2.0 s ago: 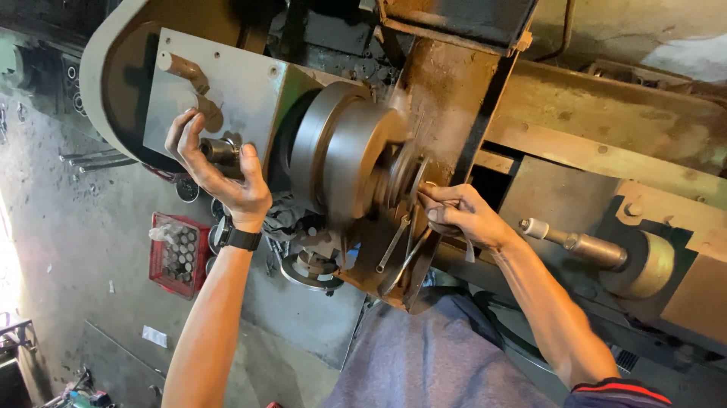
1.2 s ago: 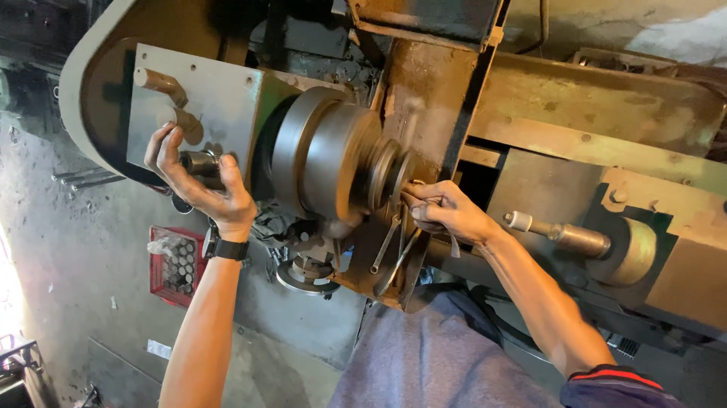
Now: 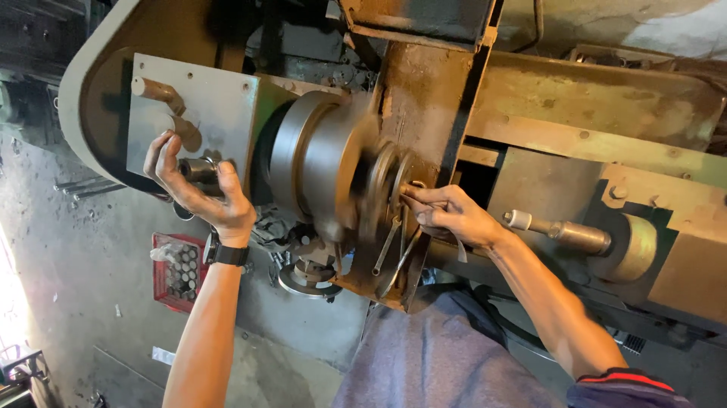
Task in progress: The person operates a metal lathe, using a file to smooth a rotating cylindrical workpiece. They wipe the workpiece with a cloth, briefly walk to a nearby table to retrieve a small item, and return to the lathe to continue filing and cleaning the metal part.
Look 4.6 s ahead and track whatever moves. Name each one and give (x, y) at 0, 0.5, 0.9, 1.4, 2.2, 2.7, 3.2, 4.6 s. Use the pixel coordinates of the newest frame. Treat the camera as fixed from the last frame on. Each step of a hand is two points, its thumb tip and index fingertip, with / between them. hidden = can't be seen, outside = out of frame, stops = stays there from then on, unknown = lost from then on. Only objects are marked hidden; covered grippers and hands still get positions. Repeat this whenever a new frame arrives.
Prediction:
sandpaper strip: (444, 224) (442, 224) (439, 227) (460, 266) outside hidden hidden hidden
small silver wrench: (387, 245) (387, 245) (387, 245) (387, 245) (387, 245) (387, 245) (401, 236) (422, 269)
left hand: (224, 163)/(176, 137) (225, 164)/(177, 137) (225, 165)/(176, 139) (224, 179)/(168, 160) (511, 406)/(534, 366) (458, 361)/(456, 320) (389, 260)/(385, 259) (408, 301)/(408, 295)
right hand: (416, 217)/(421, 215) (414, 219)/(421, 218) (416, 222)/(422, 215) (476, 268)/(459, 261) outside outside (423, 311)/(422, 292) (428, 298)/(418, 285)

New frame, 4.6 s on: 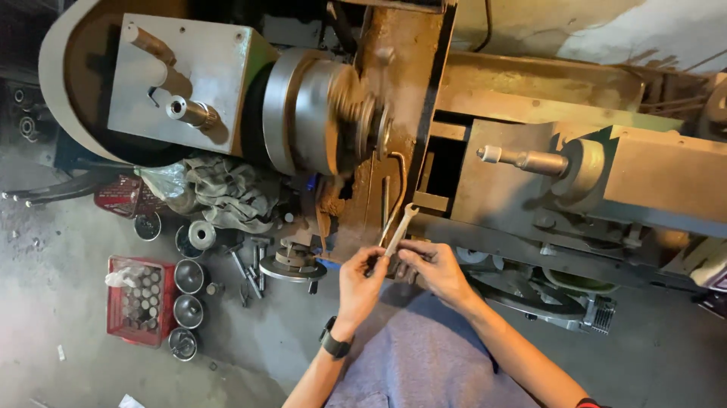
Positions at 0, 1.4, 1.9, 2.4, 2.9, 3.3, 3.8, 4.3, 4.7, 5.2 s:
small silver wrench: (396, 237) (402, 215) (385, 179) (385, 178) (392, 172) (399, 188) (384, 162) (387, 149) (402, 150) (394, 144)
left hand: (386, 259)/(386, 254) (320, 43)/(308, 54) (308, 53)/(288, 42) (306, 55)/(285, 48) (299, 67)/(279, 53) (294, 85)/(278, 67) (380, 116)/(363, 90) (377, 109)/(359, 104) stops
right hand: (404, 253)/(395, 246) (399, 220)/(400, 197) (379, 197)/(384, 173) (375, 198)/(386, 166) (384, 188)/(394, 154) (392, 205)/(396, 177) (379, 189)/(385, 175) (386, 173)/(397, 139) (402, 168)/(407, 135) (392, 168)/(401, 120)

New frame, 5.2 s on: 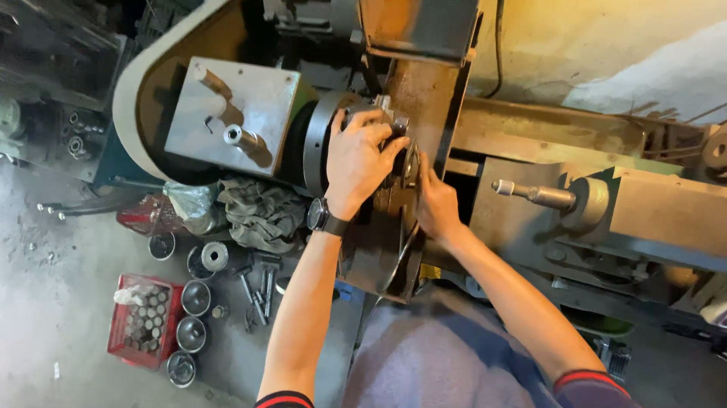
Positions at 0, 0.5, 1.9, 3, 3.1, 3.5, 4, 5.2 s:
small silver wrench: (417, 172) hidden hidden (402, 244) stops
metal connecting rod workpiece: (408, 164) (408, 164) (421, 212) (288, 363) (257, 367) (233, 397) (67, 332) (228, 303)
olive-gray cloth rag: (261, 212) (261, 212) (261, 212) (178, 279) (182, 295) outside outside (223, 347)
left hand: (406, 142)/(391, 138) (404, 144)/(392, 138) (425, 228)/(423, 196) (281, 377)/(290, 368) (251, 376)/(254, 366) outside (76, 373)/(63, 370) (217, 384)/(210, 362)
right hand: (413, 195)/(424, 151) (428, 183)/(429, 180) (453, 200)/(422, 204) (214, 236)/(219, 234) (185, 242)/(190, 242) (179, 307)/(172, 299) (338, 323)/(332, 316) (237, 329)/(236, 291)

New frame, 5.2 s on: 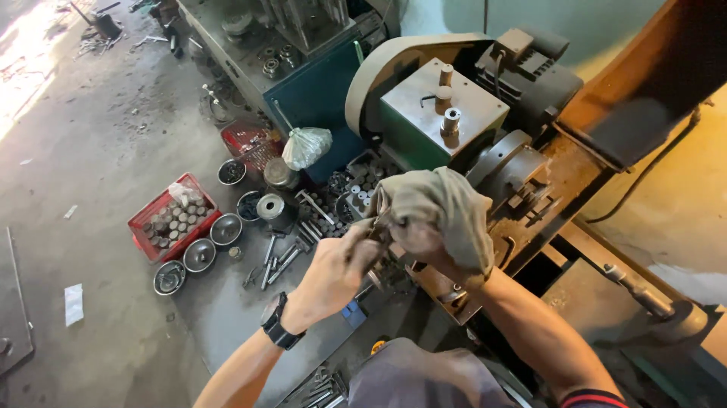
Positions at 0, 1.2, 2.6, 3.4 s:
metal connecting rod workpiece: (377, 215) (386, 212) (342, 259) (289, 257)
olive-gray cloth rag: (441, 218) (403, 310) (417, 238) (371, 185)
left hand: (372, 253)/(377, 235) (383, 241)/(383, 231) (348, 271)/(355, 265) (305, 271)/(308, 262)
right hand: (394, 231)/(405, 207) (420, 270)/(410, 260) (429, 265)/(432, 243) (390, 197)/(397, 170)

